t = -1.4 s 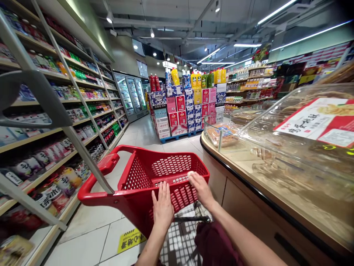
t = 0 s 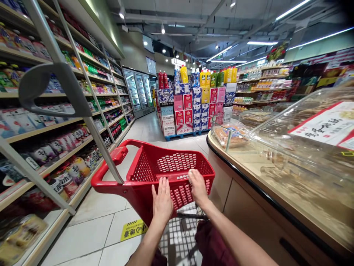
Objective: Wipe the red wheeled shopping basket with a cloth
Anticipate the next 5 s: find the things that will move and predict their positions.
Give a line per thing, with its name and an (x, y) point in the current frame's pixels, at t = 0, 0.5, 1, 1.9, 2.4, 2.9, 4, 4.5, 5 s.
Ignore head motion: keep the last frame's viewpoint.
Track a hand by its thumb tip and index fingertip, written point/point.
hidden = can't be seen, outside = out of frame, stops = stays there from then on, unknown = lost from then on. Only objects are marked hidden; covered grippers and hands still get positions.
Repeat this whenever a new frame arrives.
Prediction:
small white cloth: (191, 174) (172, 178) (172, 180) (163, 182) (158, 182) (184, 178) (214, 171) (188, 176) (210, 171)
left hand: (167, 197)/(168, 180) (161, 198)/(161, 181) (153, 199)/(153, 181) (131, 201)/(126, 184) (123, 204)/(117, 186) (147, 199)/(146, 181) (182, 197)/(183, 180) (176, 196)/(177, 179) (173, 198)/(174, 180)
right hand: (194, 181)/(187, 172) (182, 185)/(174, 177) (180, 185)/(171, 177) (166, 190)/(156, 180) (155, 186)/(147, 179) (184, 185)/(177, 176) (218, 180)/(215, 168) (201, 181)/(192, 173) (207, 180)/(199, 171)

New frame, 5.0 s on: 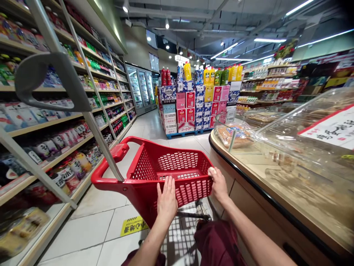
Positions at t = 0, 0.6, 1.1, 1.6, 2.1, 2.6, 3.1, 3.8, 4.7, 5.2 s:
small white cloth: (211, 171) (191, 175) (207, 171) (188, 175) (175, 178) (189, 175) (173, 178) (130, 184) (104, 147) (127, 185)
left hand: (172, 197)/(174, 179) (173, 197)/(174, 179) (170, 197)/(171, 179) (166, 197)/(167, 180) (159, 198)/(160, 180) (154, 200)/(154, 181) (150, 201)/(150, 183) (104, 201)/(105, 180) (99, 203)/(104, 182) (100, 204)/(105, 182)
right hand: (208, 180)/(200, 171) (201, 183)/(193, 175) (205, 182)/(197, 171) (196, 184)/(187, 173) (187, 186)/(177, 177) (188, 185)/(179, 174) (179, 187)/(170, 175) (135, 194)/(127, 185) (104, 171)/(92, 170) (123, 203)/(115, 201)

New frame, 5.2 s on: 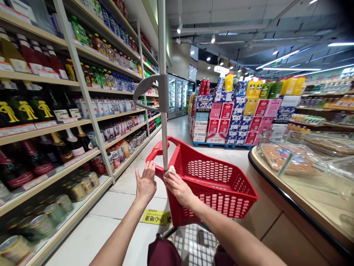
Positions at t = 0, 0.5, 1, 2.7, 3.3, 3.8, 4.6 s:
small white cloth: (171, 171) (172, 181) (182, 190) (230, 178) (223, 180) (255, 184) hidden
left hand: (151, 180)/(155, 164) (152, 180)/(155, 163) (171, 186)/(173, 172) (198, 185)/(201, 175) (199, 188)/(201, 176) (200, 188)/(200, 176) (199, 192)/(200, 177)
right hand: (168, 185)/(161, 182) (169, 197)/(164, 191) (183, 198)/(177, 190) (221, 185)/(218, 177) (235, 192)/(225, 182) (250, 194)/(241, 182) unknown

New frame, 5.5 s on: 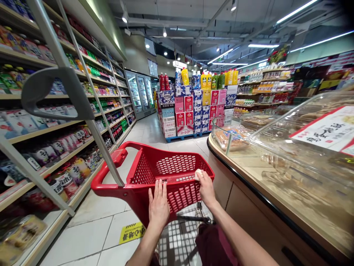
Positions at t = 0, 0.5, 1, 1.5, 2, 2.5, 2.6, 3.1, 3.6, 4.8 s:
small white cloth: (198, 174) (184, 177) (171, 180) (187, 177) (169, 179) (128, 186) (125, 184) (125, 190) (140, 205) (192, 194)
left hand: (165, 201)/(165, 183) (162, 202)/(162, 185) (157, 202)/(157, 183) (153, 203)/(152, 184) (147, 204)/(146, 187) (113, 208)/(109, 190) (113, 210)/(109, 192) (108, 222)/(101, 205) (125, 220)/(122, 202) (178, 210)/(183, 192)
right hand: (199, 185)/(189, 174) (191, 185)/(183, 176) (183, 188)/(174, 179) (187, 186)/(178, 176) (174, 188)/(166, 177) (139, 192)/(131, 184) (126, 200)/(118, 193) (130, 216)/(122, 209) (144, 215)/(135, 211) (194, 200)/(187, 193)

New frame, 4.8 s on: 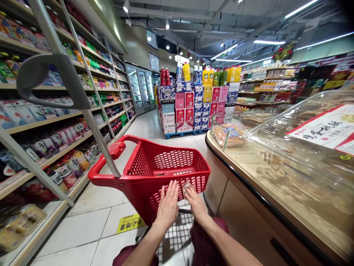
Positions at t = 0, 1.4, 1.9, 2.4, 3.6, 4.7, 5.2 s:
red wheeled shopping basket: (162, 175) (162, 175) (162, 175) (162, 179) (157, 180) (155, 197) (154, 195)
small white cloth: (187, 188) (198, 169) (173, 172) hidden (181, 169) (178, 175) (178, 166)
left hand: (173, 202)/(178, 185) (164, 188)/(166, 173) (151, 193)/(153, 177) (109, 186)/(110, 176) (148, 177)/(147, 166) (158, 196)/(159, 179) unknown
right hand: (189, 193)/(182, 187) (196, 175)/(191, 168) (180, 177)/(177, 172) unknown

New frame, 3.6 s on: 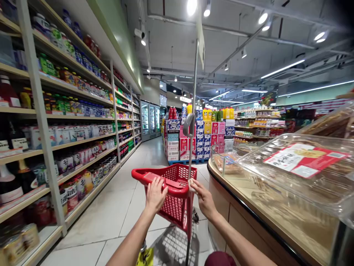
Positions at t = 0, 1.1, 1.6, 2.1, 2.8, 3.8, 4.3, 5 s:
red wheeled shopping basket: (173, 192) (171, 203) (171, 201) (171, 198) (171, 206) (175, 205) (175, 206) (179, 203)
small white cloth: (191, 183) (191, 184) (190, 177) (193, 177) (166, 191) (157, 188) (181, 191) (170, 188)
left hand: (167, 187)/(166, 179) (175, 201)/(175, 189) unknown
right hand: (196, 192)/(188, 187) (194, 189)/(188, 186) (196, 183)/(190, 182) (190, 184)/(190, 168) (198, 194)/(193, 197) (193, 194)/(186, 190) (197, 192)/(192, 185) (193, 192)/(189, 185)

